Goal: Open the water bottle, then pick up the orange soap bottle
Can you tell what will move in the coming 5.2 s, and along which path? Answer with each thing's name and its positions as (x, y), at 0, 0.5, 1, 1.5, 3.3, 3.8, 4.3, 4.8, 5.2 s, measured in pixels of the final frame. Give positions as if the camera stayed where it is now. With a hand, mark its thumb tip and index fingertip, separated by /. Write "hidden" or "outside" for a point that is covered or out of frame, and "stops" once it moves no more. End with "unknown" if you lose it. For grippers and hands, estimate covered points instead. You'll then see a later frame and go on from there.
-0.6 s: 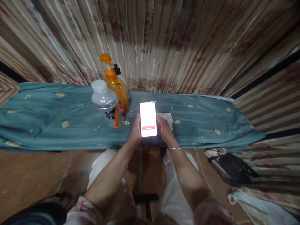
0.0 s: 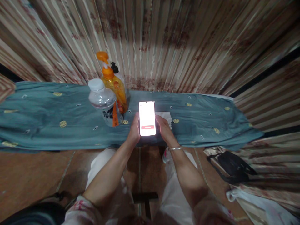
smartphone: (147, 119) (147, 118) (144, 116) (143, 116) (219, 118) (222, 118) stops
right hand: (154, 115)/(150, 117) (151, 116)/(148, 118) (140, 126)/(151, 112) (137, 130)/(150, 113) (213, 125)/(228, 121) (217, 122)/(230, 119) (148, 122)/(146, 114) (148, 119)/(144, 120) (145, 119)/(142, 118)

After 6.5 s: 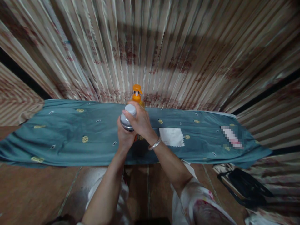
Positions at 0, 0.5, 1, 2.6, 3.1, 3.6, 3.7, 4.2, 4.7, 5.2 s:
right hand: (122, 110)/(126, 103) (122, 111)/(125, 104) (123, 112)/(127, 110) (122, 112)/(128, 108) (122, 112)/(127, 107) (121, 111)/(128, 107) (122, 110)/(127, 109) (123, 112)/(126, 110) (124, 111)/(128, 109) (125, 113)/(129, 109)

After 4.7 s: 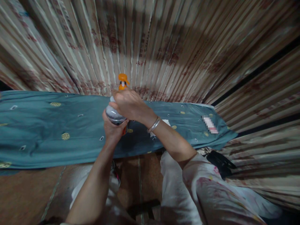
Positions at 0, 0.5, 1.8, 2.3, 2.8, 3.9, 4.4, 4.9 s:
white bottle cap: (112, 99) (114, 100) (126, 141) (110, 143) hidden (102, 140) stops
orange soap pump bottle: (123, 86) (123, 86) (123, 86) (123, 86) (123, 86) (123, 93) (136, 103) (146, 113)
right hand: (109, 103)/(114, 101) (111, 105)/(115, 101) (125, 138)/(127, 137) (108, 148)/(109, 139) (104, 144)/(104, 137) (116, 94)/(121, 90) (132, 92)/(136, 90) (142, 106)/(145, 104)

